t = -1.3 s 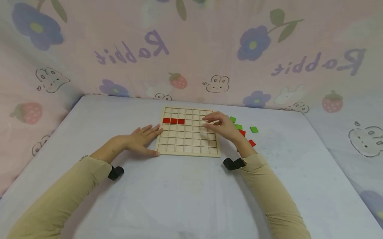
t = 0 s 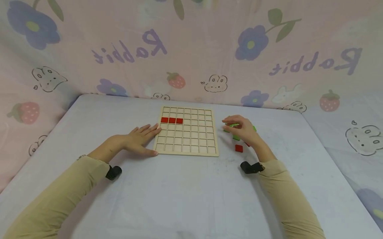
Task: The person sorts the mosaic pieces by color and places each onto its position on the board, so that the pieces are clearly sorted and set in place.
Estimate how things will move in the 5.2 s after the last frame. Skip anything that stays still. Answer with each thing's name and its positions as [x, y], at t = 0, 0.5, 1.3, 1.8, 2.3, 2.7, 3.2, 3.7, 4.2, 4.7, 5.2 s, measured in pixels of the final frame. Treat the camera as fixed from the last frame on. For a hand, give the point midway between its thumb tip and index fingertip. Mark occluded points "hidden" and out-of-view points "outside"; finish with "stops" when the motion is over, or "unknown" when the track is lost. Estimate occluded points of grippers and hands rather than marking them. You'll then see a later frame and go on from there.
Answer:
red square mosaic tile: [240, 132] [240, 132] [240, 132] [240, 132] [240, 132] [240, 133] [240, 132] [239, 130] [236, 127] [232, 125] [226, 124]
right hand: [225, 125] [232, 127] [241, 130] [242, 132] [243, 133] [244, 133] [243, 133] [243, 131] [240, 128] [235, 126] [229, 125]

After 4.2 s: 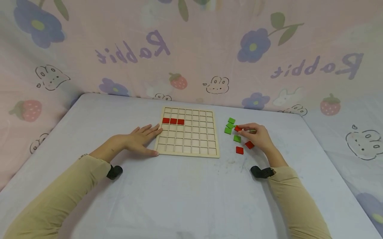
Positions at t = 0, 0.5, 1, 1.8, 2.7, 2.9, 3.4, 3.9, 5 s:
red square mosaic tile: [238, 129] [234, 127] [228, 125] [217, 123] [203, 120] [201, 119] [195, 120] [192, 120] [188, 122]
right hand: [241, 129] [236, 128] [230, 126] [220, 124] [206, 120] [203, 120] [197, 120] [194, 121] [190, 122]

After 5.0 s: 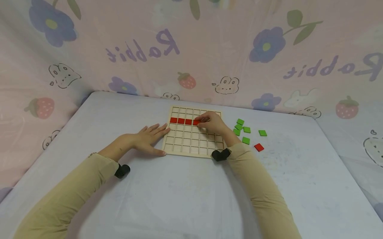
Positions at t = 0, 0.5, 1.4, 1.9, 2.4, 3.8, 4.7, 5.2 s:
right hand: [198, 122] [197, 123] [200, 125] [198, 124] [199, 123] [215, 125] [230, 130] [237, 132]

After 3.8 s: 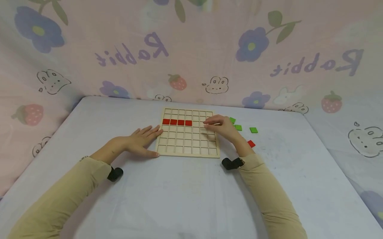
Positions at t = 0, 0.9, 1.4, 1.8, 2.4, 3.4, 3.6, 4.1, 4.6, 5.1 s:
right hand: [207, 124] [221, 128] [227, 130] [231, 132] [237, 136] [244, 147] stops

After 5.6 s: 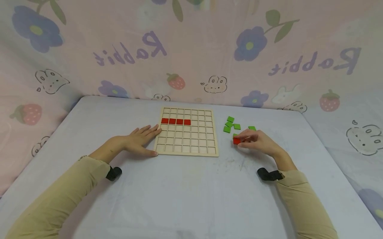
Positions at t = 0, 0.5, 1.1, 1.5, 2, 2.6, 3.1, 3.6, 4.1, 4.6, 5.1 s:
red square mosaic tile: [236, 141] [231, 135] [221, 131] [214, 128] [209, 125] [205, 121] [201, 118] [198, 117] [196, 118] [195, 120] [194, 122]
right hand: [240, 142] [234, 136] [224, 131] [217, 128] [212, 126] [207, 121] [203, 119] [200, 118] [198, 118] [198, 120] [197, 122]

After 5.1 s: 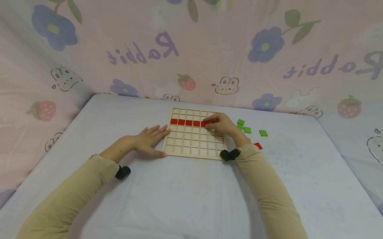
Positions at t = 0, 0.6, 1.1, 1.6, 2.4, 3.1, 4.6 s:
right hand: [206, 124] [207, 124] [211, 122] [215, 122] [222, 126] [233, 129] [251, 139]

